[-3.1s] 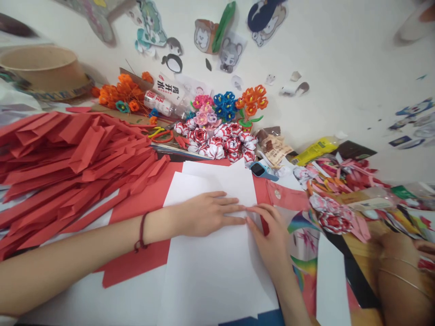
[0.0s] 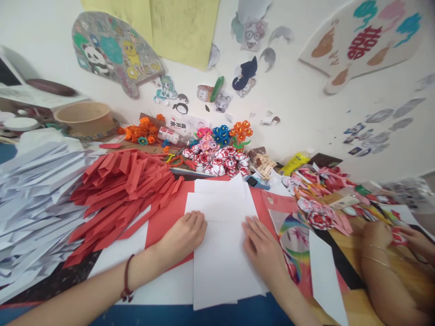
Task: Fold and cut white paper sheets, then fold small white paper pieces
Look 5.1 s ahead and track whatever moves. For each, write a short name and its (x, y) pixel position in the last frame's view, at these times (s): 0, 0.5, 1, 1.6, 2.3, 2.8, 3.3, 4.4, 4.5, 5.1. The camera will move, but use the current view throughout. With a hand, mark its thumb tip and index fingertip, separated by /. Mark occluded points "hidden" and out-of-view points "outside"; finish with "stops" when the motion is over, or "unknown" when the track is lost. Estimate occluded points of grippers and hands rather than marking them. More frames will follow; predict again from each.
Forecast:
small folded white paper piece: (216, 207) (219, 206) (208, 204) (204, 201) stops
left hand: (195, 225)/(201, 220) (204, 215)/(208, 215) (209, 225)/(227, 215) (210, 231)/(227, 217) (212, 238)/(231, 227) (213, 237)/(232, 231) (209, 231)/(227, 220) (213, 233)/(227, 221) (214, 233)/(227, 221) (219, 240)/(216, 245)
right hand: (248, 237)/(240, 223) (262, 201)/(245, 184) (255, 189)/(236, 174) (257, 193)/(233, 178) (260, 193)/(237, 178) (262, 195)/(239, 180) (260, 192)/(242, 177) (242, 200)/(229, 209) (239, 203)/(230, 215) (224, 211)/(238, 234)

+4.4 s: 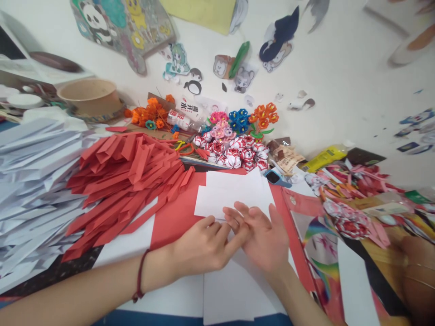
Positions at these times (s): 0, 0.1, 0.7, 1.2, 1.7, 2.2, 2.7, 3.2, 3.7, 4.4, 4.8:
small folded white paper piece: (222, 199) (222, 199) (222, 199) (234, 205) (230, 195) (231, 197) (238, 192) (239, 189) (239, 191) (233, 199) (230, 198)
left hand: (230, 238)/(247, 226) (230, 239)/(247, 226) (236, 247)/(232, 253) (224, 221)/(225, 217) (220, 214)/(221, 212) (224, 219)/(227, 215) (218, 209)/(219, 209) (212, 202)/(209, 205) (219, 212)/(226, 208) (221, 214)/(225, 210) (219, 217)/(222, 213)
right hand: (270, 203)/(255, 214) (265, 206)/(255, 222) (244, 214)/(260, 242) (269, 197)/(267, 215) (232, 215)/(227, 210) (237, 214)/(231, 225) (254, 209)/(245, 218) (255, 206)/(251, 217) (253, 210)/(245, 217) (234, 215)/(228, 215) (232, 216)/(228, 220)

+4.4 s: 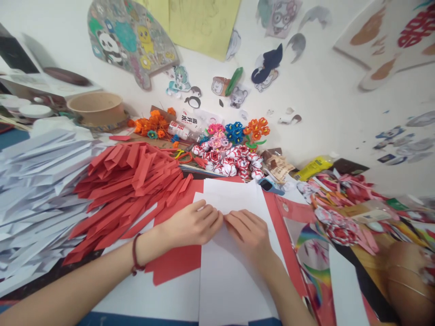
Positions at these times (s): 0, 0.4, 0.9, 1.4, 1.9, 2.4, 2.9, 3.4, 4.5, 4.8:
small folded white paper piece: (228, 203) (226, 202) (225, 202) (226, 200) (235, 205) (236, 210) (234, 204) (222, 212) (229, 225) (230, 215)
left hand: (217, 218)/(221, 215) (216, 221)/(219, 217) (213, 218)/(217, 215) (213, 212)/(214, 211) (215, 217)/(218, 215) (215, 222)/(220, 221) (217, 218)/(218, 218) (226, 234)/(225, 233) (194, 228)/(197, 226) (220, 217)/(215, 205)
right hand: (230, 219)/(224, 219) (228, 221)/(224, 224) (231, 220)/(227, 223) (242, 221)/(237, 224) (263, 229)/(257, 230) (284, 235)/(279, 232) (242, 222)/(238, 213) (230, 226)/(223, 224) (242, 231)/(228, 228) (226, 240)/(224, 234)

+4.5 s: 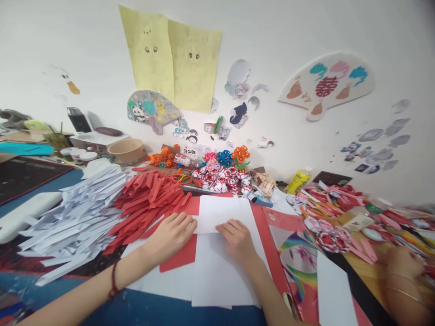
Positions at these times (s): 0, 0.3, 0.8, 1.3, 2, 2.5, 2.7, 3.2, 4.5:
small folded white paper piece: (214, 224) (218, 220) (219, 219) (209, 213) (207, 205) (205, 210) (208, 220) (204, 222) (208, 230)
left hand: (190, 226)/(192, 225) (212, 223)/(208, 214) (207, 222)/(210, 215) (194, 196)/(191, 195) (196, 193)/(193, 193) (195, 191)/(194, 194) (197, 197)/(195, 200) (195, 199)/(196, 201) (208, 205)/(216, 204)
right hand: (226, 230)/(216, 229) (215, 238)/(213, 235) (235, 217)/(230, 210) (250, 218)/(252, 206) (229, 210)/(243, 191) (225, 206)/(226, 194) (230, 216)/(229, 201) (200, 231)/(196, 214) (223, 217)/(229, 205)

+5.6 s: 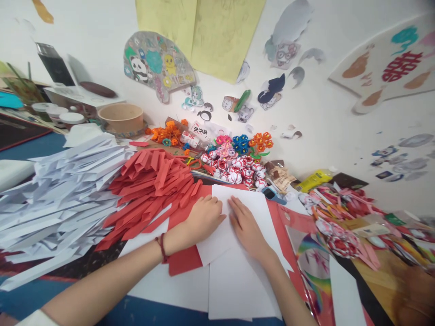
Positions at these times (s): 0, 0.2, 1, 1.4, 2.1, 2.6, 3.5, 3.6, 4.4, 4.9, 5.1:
small folded white paper piece: (223, 237) (223, 240) (231, 234) (230, 241) (232, 239) (233, 234) (235, 228) (237, 228) (234, 251) (235, 257) (235, 257)
left hand: (223, 215)/(220, 211) (221, 219)/(216, 217) (220, 205)/(218, 208) (213, 203)/(219, 209) (221, 207)/(221, 211) (214, 203)/(215, 208) (209, 194)/(209, 200) (209, 191)/(211, 194) (223, 210)/(220, 216) (216, 216)/(220, 223) (218, 216)/(221, 223)
right hand: (232, 216)/(229, 200) (231, 216)/(228, 202) (244, 213)/(237, 211) (237, 214)/(232, 215) (238, 214)/(234, 216) (245, 212)/(242, 214) (251, 210)/(245, 211) (252, 210)/(247, 211) (232, 216)/(227, 217) (232, 224)/(228, 227) (233, 225)/(229, 227)

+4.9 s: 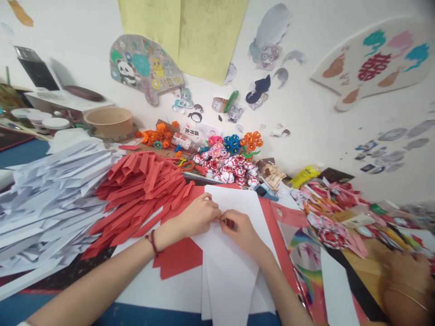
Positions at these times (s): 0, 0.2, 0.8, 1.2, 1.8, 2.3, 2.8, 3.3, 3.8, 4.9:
small folded white paper piece: (228, 255) (228, 255) (220, 248) (211, 238) (209, 229) (211, 227) (213, 225) (214, 226) (227, 205) (231, 197)
left hand: (208, 216)/(212, 223) (210, 216)/(213, 223) (207, 204)/(210, 211) (201, 192)/(203, 199) (198, 183)/(200, 189) (197, 182)/(200, 188) (200, 182)/(201, 188) (199, 181)/(200, 186) (197, 180)/(199, 183) (209, 185)/(201, 194)
right hand: (224, 223)/(220, 226) (225, 224)/(221, 226) (230, 222)/(228, 225) (233, 222)/(231, 225) (241, 218)/(239, 220) (243, 217)/(241, 219) (245, 215)/(243, 218) (247, 215)/(245, 217) (245, 203)/(238, 203) (252, 208)/(248, 206)

